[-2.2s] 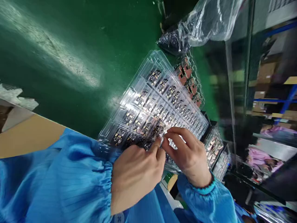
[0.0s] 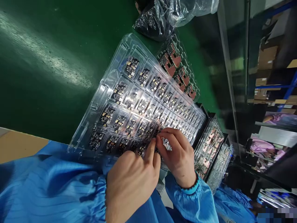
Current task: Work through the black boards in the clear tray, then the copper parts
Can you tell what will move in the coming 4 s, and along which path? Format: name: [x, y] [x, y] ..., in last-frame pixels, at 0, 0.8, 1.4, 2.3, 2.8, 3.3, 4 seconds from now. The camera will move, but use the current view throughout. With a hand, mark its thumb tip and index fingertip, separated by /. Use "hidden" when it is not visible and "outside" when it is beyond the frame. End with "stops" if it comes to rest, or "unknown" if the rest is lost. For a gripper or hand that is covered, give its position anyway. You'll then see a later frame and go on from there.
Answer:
right hand: [159, 137]/[158, 136] [160, 143]/[158, 139] [162, 145]/[158, 138] [163, 145]/[158, 138] [167, 146]/[159, 138] [164, 146]/[161, 140] [159, 140]/[157, 134]

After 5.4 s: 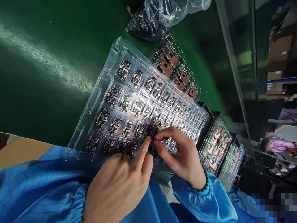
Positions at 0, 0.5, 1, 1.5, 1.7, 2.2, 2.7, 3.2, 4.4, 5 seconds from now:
white sheet of small dot stickers: hidden hidden hidden hidden hidden hidden hidden [168, 201] [175, 207] [172, 197]
left hand: [136, 165]/[141, 162] [132, 169]/[140, 165] [133, 167]/[141, 162] [134, 166]/[141, 159] [135, 167]/[141, 159] [135, 165]/[140, 158] [140, 171]/[141, 169] [169, 195]/[167, 191] [176, 200]/[181, 206] [176, 190]/[177, 195]
right hand: [159, 141]/[157, 139] [157, 142]/[157, 144] [152, 135]/[151, 137] [151, 135]/[150, 136] [150, 136]/[149, 135] [151, 147]/[146, 135] [175, 162]/[170, 147] [183, 206]/[178, 196] [184, 203]/[186, 207] [188, 198]/[189, 206]

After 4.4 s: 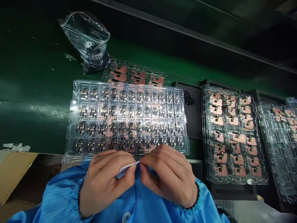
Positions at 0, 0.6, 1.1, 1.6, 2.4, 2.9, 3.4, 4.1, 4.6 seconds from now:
white sheet of small dot stickers: [129, 166] [131, 162] hidden hidden hidden hidden [134, 158] [138, 157] [138, 156]
left hand: [133, 162]/[136, 165] [136, 156]/[138, 160] [142, 159]/[145, 159] [135, 151]/[137, 151] [135, 150]/[138, 149] [133, 151]/[137, 151] [141, 154]/[143, 157] [142, 154]/[147, 153] [141, 153]/[145, 152]
right hand: [142, 163]/[138, 163] [147, 160]/[144, 164] [148, 129]/[147, 132] [141, 125]/[140, 130] [142, 126]/[141, 129] [144, 121]/[142, 124] [153, 154]/[146, 151] [149, 152]/[149, 156] [147, 151]/[148, 156]

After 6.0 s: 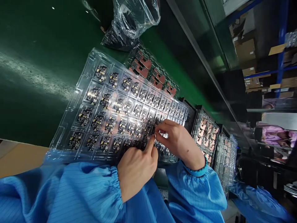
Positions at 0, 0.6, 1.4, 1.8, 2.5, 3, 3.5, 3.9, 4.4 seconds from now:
white sheet of small dot stickers: hidden hidden [155, 165] [157, 167] [157, 166] hidden hidden hidden [160, 162]
left hand: [145, 156]/[148, 154] [147, 155]/[149, 151] [160, 163]/[158, 164] [162, 166]/[162, 166] [161, 165]/[160, 165] [156, 159]/[154, 158] [153, 160]/[154, 157] [153, 160]/[154, 157] [157, 161]/[156, 161]
right hand: [157, 132]/[156, 134] [158, 132]/[158, 136] [169, 166]/[164, 162] [169, 168]/[165, 168] [174, 166]/[171, 169] [165, 137]/[163, 139] [163, 137]/[162, 140] [163, 136]/[163, 140] [173, 141]/[170, 141]

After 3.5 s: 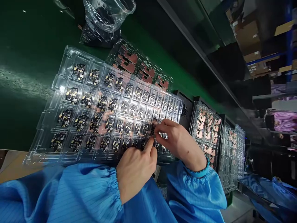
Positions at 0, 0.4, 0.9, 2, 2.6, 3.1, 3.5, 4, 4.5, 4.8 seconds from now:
white sheet of small dot stickers: hidden hidden [153, 158] [150, 221] [154, 195] [157, 187] [169, 189] [169, 194] [168, 195] [168, 201]
left hand: [146, 157]/[149, 154] [146, 156]/[148, 153] [149, 158]/[149, 158] [154, 188]/[151, 181] [151, 174]/[162, 178] [154, 173]/[160, 177] [164, 185]/[175, 188] [163, 189]/[169, 185] [160, 189]/[174, 188] [160, 197]/[166, 190]
right hand: [156, 133]/[156, 136] [156, 131]/[156, 135] [165, 135]/[162, 136] [171, 198]/[166, 198] [163, 181]/[162, 178] [162, 185]/[164, 181] [168, 199]/[169, 188] [174, 200]/[172, 192] [172, 196]/[174, 194] [173, 206]/[177, 201]

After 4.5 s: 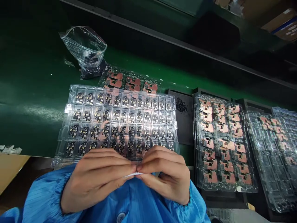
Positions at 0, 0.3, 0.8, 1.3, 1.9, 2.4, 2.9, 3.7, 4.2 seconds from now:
white sheet of small dot stickers: [133, 175] [133, 180] [133, 188] [133, 185] [127, 170] [126, 166] [126, 167] hidden hidden
left hand: [130, 172]/[141, 170] [129, 178]/[136, 173] [129, 184]/[136, 178] unknown
right hand: [136, 175]/[137, 172] [137, 183]/[134, 175] [136, 193]/[133, 180] [137, 194]/[133, 180] [142, 168]/[139, 163] [145, 163]/[140, 164] [144, 164]/[139, 166] [159, 132]/[157, 135] [158, 131]/[156, 135]

